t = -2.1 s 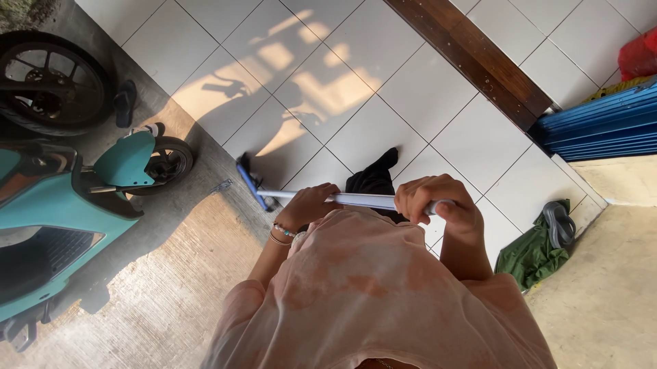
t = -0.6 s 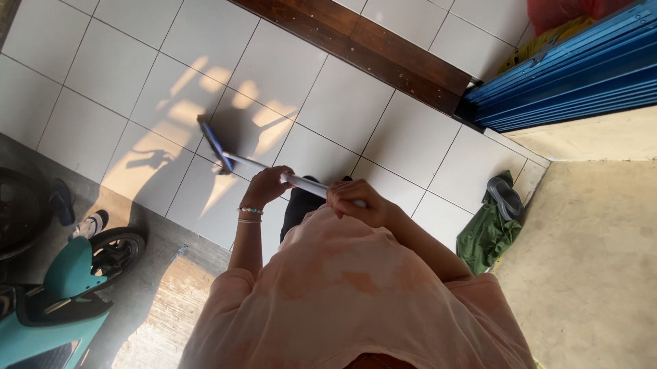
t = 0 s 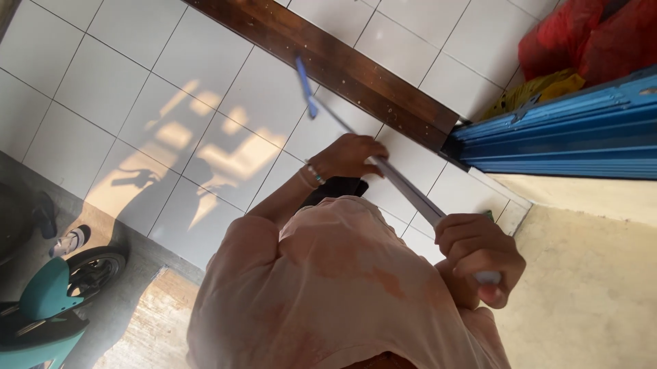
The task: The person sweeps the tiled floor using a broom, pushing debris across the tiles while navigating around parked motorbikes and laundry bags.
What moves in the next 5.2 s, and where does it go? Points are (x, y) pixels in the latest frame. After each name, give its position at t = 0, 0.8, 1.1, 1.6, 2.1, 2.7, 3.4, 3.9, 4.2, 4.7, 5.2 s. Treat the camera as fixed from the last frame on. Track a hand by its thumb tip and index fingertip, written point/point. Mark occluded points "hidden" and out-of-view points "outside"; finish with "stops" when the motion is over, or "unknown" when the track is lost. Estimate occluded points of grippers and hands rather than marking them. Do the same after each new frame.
blue broom with a long white handle: (370, 157) (382, 3) (320, 54) (295, 191) (414, 146) (406, 275) outside outside (495, 368) outside outside
left hand: (380, 176)/(381, 161) (385, 44)/(390, 35) (334, 82)/(329, 68) (300, 195)/(295, 192) (426, 147)/(414, 145) (422, 272)/(414, 264) outside (465, 361)/(455, 353) (505, 355)/(501, 346) outside outside
right hand: (475, 284)/(452, 267) (419, 38)/(426, 47) (390, 42)/(401, 58) (339, 140)/(354, 152) (527, 272)/(530, 263) outside outside outside outside outside outside

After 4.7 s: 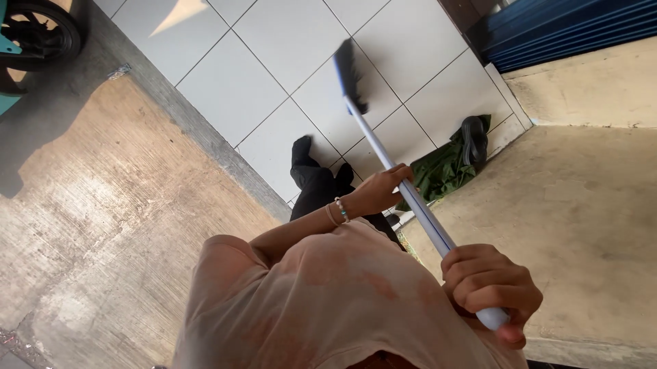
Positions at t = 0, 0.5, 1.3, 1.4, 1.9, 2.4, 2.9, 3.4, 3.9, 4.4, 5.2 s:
blue broom with a long white handle: (398, 176) (259, 177) (345, 80) (325, 79) (185, 84) outside outside outside outside outside outside
left hand: (411, 191)/(407, 182) (269, 175)/(267, 171) (373, 108)/(366, 100) (359, 109)/(349, 101) (226, 98)/(222, 86) outside outside outside outside outside outside
right hand: (513, 331)/(470, 305) (327, 168)/(328, 190) (335, 176)/(339, 177) (314, 184)/(320, 180) (201, 87)/(218, 107) outside outside outside outside outside outside

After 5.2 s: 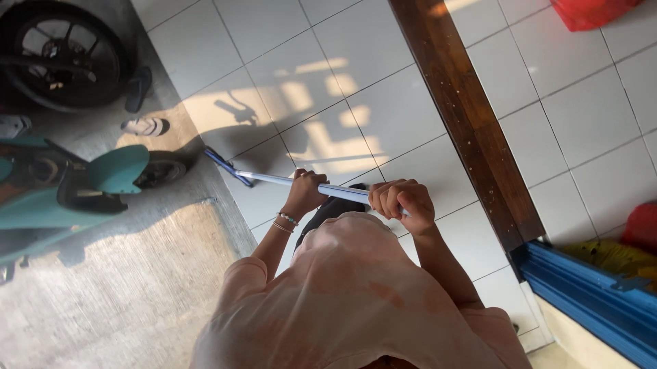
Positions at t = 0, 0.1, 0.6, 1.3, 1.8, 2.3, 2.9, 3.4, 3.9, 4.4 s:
blue broom with a long white handle: (313, 187) (336, 172) (453, 210) outside outside outside outside outside outside outside
left hand: (327, 188)/(325, 187) (345, 177)/(344, 175) (438, 222)/(459, 200) outside outside outside outside outside outside outside
right hand: (404, 194)/(401, 214) (425, 197)/(417, 217) (498, 316)/(469, 312) outside outside outside outside outside outside outside

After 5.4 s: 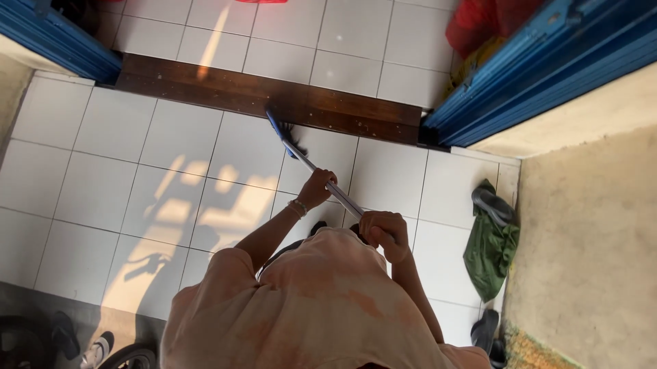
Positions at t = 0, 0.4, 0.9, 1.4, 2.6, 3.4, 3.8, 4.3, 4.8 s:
blue broom with a long white handle: (325, 181) (348, 125) (353, 69) (345, 19) outside outside outside (324, 28) outside
left hand: (333, 188)/(334, 185) (352, 139)/(353, 131) (355, 95)/(351, 88) (347, 56)/(342, 49) outside/(350, 1) (355, 14)/(350, 15) (346, 43)/(341, 39) (325, 77)/(319, 72) (352, 20)/(346, 20)
right hand: (372, 228)/(376, 242) (428, 115)/(425, 137) (451, 7)/(442, 35) outside outside outside outside outside outside

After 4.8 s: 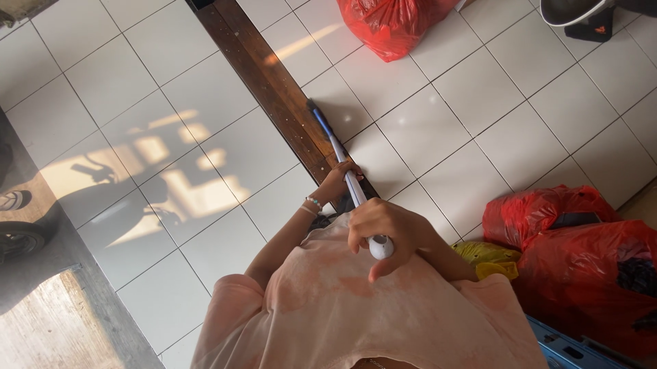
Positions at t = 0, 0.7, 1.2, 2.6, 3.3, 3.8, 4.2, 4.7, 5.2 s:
blue broom with a long white handle: (348, 174) (335, 167) (337, 153) (328, 145) (380, 87) (368, 92) (315, 181) (369, 136) (407, 133)
left hand: (361, 178)/(358, 172) (347, 176)/(351, 166) (357, 160)/(359, 151) (343, 161)/(344, 155) (374, 107)/(382, 101) (359, 117)/(367, 105) (321, 191)/(317, 187) (376, 154)/(374, 146) (413, 152)/(411, 147)
right hand: (379, 285)/(369, 253) (384, 256)/(368, 231) (419, 205)/(387, 193) (440, 244)/(407, 208) (381, 137)/(390, 128) (391, 132)/(402, 128) (399, 114)/(392, 136) (488, 102)/(464, 110) (397, 177)/(416, 168)

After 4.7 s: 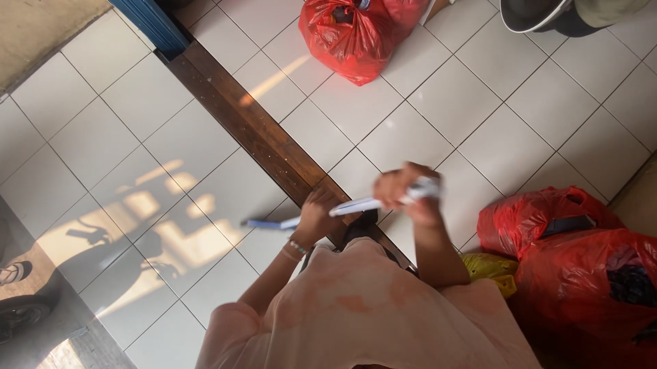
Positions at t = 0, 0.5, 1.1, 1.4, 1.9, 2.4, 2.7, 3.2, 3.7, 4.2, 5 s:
blue broom with a long white handle: (326, 213) (366, 198) (330, 243) (304, 246) (271, 259) (307, 254) (374, 247) (379, 245) (285, 254) (318, 296) (294, 286)
left hand: (344, 214)/(341, 207) (383, 202)/(380, 196) (359, 243)/(348, 242) (322, 242)/(324, 237) (287, 255)/(284, 252) (325, 249)/(331, 238) (401, 242)/(389, 240) (400, 243)/(392, 239) (298, 248)/(297, 241) (344, 286)/(351, 277) (317, 279)/(321, 273)
right hand: (420, 197)/(404, 197) (350, 267)/(366, 259) (371, 301)/(370, 278) (353, 257)/(353, 256) (318, 256)/(315, 251) (366, 273)/(366, 270) outside/(414, 364) (374, 342)/(389, 326) (328, 247)/(330, 248) outside outside/(335, 368)

